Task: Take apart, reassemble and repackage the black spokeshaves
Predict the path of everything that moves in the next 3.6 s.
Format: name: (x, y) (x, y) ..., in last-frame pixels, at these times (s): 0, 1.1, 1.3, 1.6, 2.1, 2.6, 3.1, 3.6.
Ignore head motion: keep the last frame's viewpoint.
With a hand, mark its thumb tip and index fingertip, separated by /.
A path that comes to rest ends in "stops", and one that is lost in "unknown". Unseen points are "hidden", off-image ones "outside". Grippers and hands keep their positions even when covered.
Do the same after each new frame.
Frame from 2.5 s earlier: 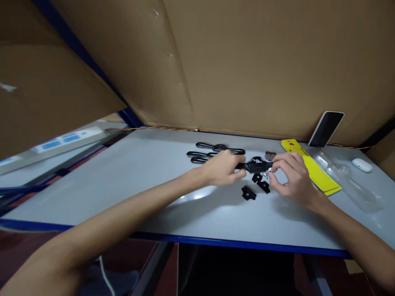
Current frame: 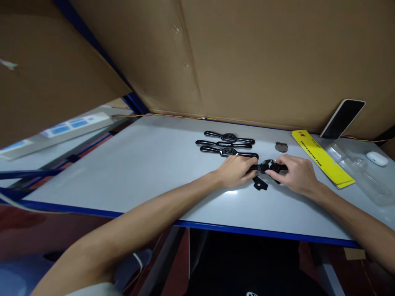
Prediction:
left hand: (255, 170)/(253, 170) (259, 170)/(266, 165) (259, 170)/(266, 165) (257, 169)/(266, 165) (259, 171)/(265, 166) stops
right hand: (270, 167)/(277, 167) (272, 163)/(282, 171) (276, 159)/(285, 172) (275, 161)/(277, 168) (276, 167)/(268, 165) (275, 167)/(269, 163) (277, 169)/(268, 170) (276, 169)/(271, 169)

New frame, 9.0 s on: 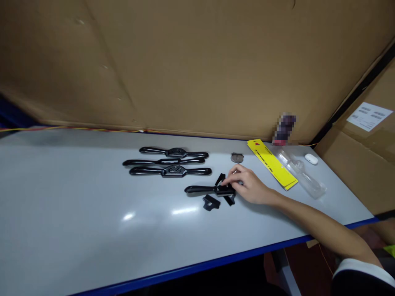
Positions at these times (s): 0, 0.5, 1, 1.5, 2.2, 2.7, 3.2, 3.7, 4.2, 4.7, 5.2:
black cap plate: (223, 187) (223, 187) (222, 184) (222, 181) (222, 179) hidden hidden hidden hidden hidden hidden
right hand: (232, 182)/(220, 186) (229, 183)/(223, 184) (227, 186)/(225, 180) (232, 185)/(225, 184) (227, 186)/(221, 186) (226, 186)/(220, 187) (230, 185)/(218, 186) (236, 185)/(228, 179) (233, 190)/(224, 188) (230, 190)/(220, 178) (229, 184)/(227, 182)

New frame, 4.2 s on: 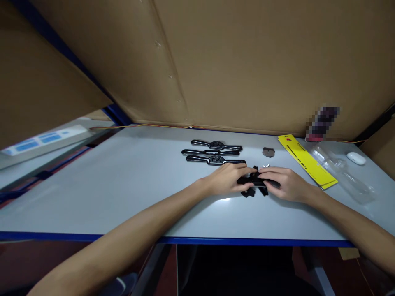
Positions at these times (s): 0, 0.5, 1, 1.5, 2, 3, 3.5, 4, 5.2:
black spokeshave body: (257, 182) (256, 181) (257, 180) (259, 180) (220, 145) (215, 150) (212, 152) stops
black cap plate: (248, 192) (248, 192) (248, 192) (248, 192) (248, 192) (248, 192) (249, 191) (248, 179) (252, 172)
gray steel blade: hidden (255, 177) (256, 177) (265, 163) (276, 148) (269, 152) stops
left hand: (252, 184)/(256, 172) (251, 184)/(255, 170) (252, 185)/(254, 174) (248, 177)/(245, 178) (207, 134)/(197, 143) (207, 138)/(203, 139) (247, 187)/(247, 180) (255, 186)/(255, 170) (251, 166)/(251, 167)
right hand: (266, 182)/(257, 180) (262, 181)/(253, 170) (262, 176)/(259, 175) (273, 159)/(274, 162) (280, 147)/(279, 150) (274, 156)/(269, 156) (271, 172)/(272, 173) (266, 189)/(276, 183) (268, 192)/(271, 189)

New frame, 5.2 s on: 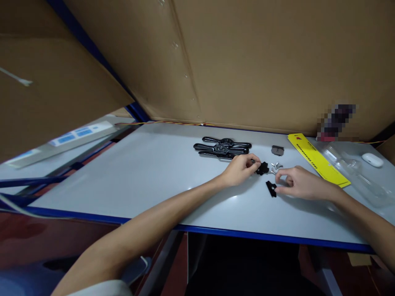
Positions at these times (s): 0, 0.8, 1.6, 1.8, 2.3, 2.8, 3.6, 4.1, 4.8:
black spokeshave body: (222, 149) (222, 149) (222, 149) (222, 149) (220, 148) (225, 148) (227, 164) (231, 162) (245, 160)
black cap plate: (260, 169) (264, 170) (263, 166) (263, 165) stops
black cap plate: (271, 189) (266, 181) (266, 178) (265, 176) (260, 170) stops
gray steel blade: (278, 150) (278, 150) (278, 150) (278, 150) (278, 150) (278, 150) (278, 153) (275, 161) (271, 173)
bunch of silver screws: (276, 168) (276, 168) (281, 169) (283, 170) (292, 166) hidden hidden hidden (291, 164)
left hand: (260, 164)/(260, 165) (260, 173)/(267, 169) (262, 181)/(275, 173) (260, 176)/(272, 170) (247, 152)/(253, 148) (220, 146)/(217, 149) (216, 172)/(211, 169) (221, 168)/(222, 164) (235, 168)/(237, 163)
right hand: (276, 190)/(279, 188) (271, 190)/(267, 183) (277, 174)/(273, 168) (279, 172)/(275, 168) (283, 165)/(284, 167) (279, 166)/(276, 160) (279, 161)/(275, 160) unknown

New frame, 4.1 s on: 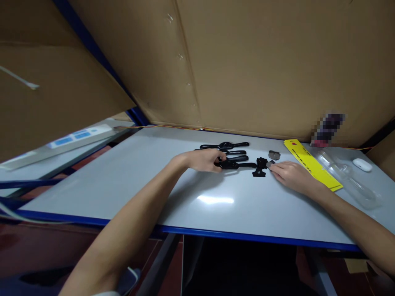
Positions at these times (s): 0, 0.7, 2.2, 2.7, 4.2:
black spokeshave body: (229, 165) (242, 164) (260, 189) (261, 191) (263, 191)
gray steel blade: (272, 164) (268, 176) (265, 180) (260, 184) (262, 188)
left hand: (220, 171)/(221, 167) (233, 171)/(235, 167) (247, 195)/(250, 189) (251, 195)/(252, 190) (258, 186)/(253, 190)

